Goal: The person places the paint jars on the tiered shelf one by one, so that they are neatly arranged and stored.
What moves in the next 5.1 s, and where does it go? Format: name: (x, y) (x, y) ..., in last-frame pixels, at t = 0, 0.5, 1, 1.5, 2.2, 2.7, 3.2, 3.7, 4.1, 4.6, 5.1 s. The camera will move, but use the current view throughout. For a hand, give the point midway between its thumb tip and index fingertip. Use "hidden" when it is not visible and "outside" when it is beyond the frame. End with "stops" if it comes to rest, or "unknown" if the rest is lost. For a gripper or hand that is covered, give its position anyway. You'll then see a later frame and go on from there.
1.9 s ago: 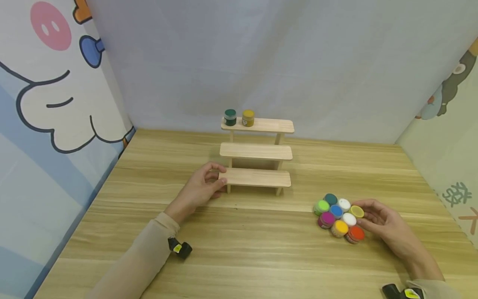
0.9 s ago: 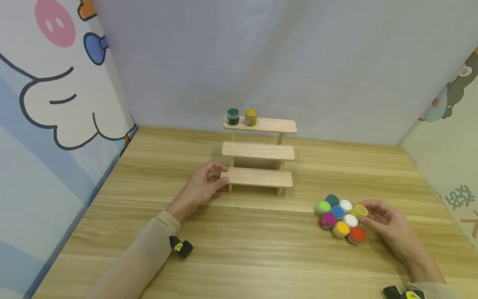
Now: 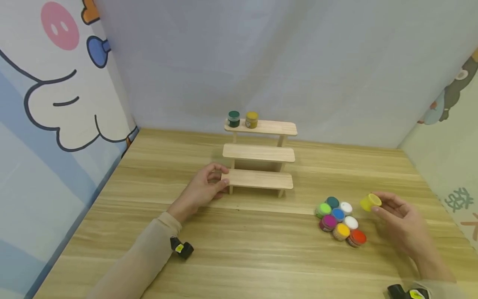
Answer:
lemon yellow paint jar: (371, 202) (367, 169) (348, 139) (324, 122) (293, 117) (282, 115) (276, 116) (270, 120) stops
right hand: (361, 200) (358, 169) (338, 140) (315, 122) (287, 118) (276, 117) (270, 118) (265, 121) stops

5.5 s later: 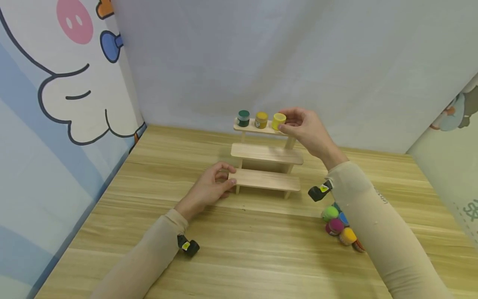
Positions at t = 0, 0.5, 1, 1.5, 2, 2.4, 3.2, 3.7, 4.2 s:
right hand: (273, 123) (273, 123) (277, 114) (287, 107) (303, 106) (325, 111) (366, 123) (382, 137) (387, 154)

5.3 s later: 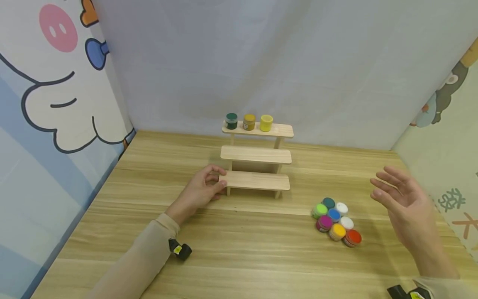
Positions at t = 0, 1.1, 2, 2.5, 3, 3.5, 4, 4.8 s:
red paint jar: (353, 238) (353, 238) (353, 238) (351, 237) (352, 237) (352, 237) (353, 237) (368, 224)
right hand: (368, 179) (357, 205) (348, 221) (344, 229) (342, 231) (343, 232) (343, 231) (357, 219)

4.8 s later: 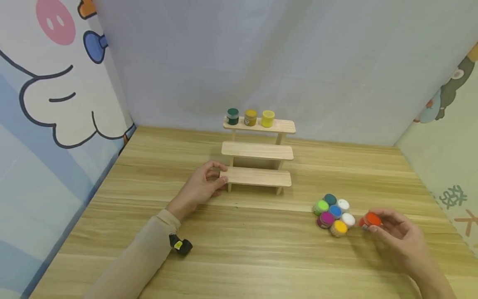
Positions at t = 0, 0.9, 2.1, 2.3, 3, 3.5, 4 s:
red paint jar: (370, 221) (370, 159) (311, 106) (307, 106) (291, 114) (288, 120) (287, 121)
right hand: (359, 216) (358, 159) (302, 108) (297, 107) (283, 115) (280, 120) (280, 121)

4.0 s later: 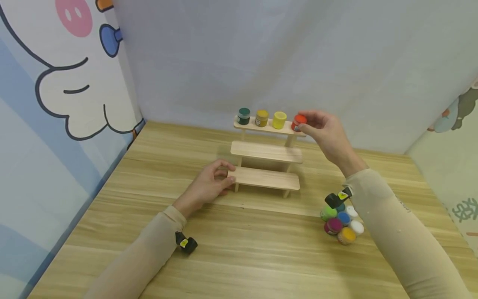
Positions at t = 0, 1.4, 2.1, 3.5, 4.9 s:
right hand: (291, 122) (301, 115) (332, 118) (376, 170) (358, 209)

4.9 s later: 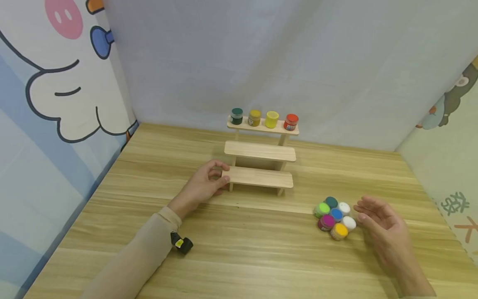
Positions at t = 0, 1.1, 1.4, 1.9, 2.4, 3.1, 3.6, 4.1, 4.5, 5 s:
white paint jar: (348, 223) (348, 223) (348, 222) (347, 222) (348, 222) (350, 222) (356, 221) (360, 201) (350, 181) (327, 160)
right hand: (350, 205) (341, 216) (340, 217) (338, 219) (338, 219) (340, 219) (347, 217) (351, 197) (341, 180) (318, 160)

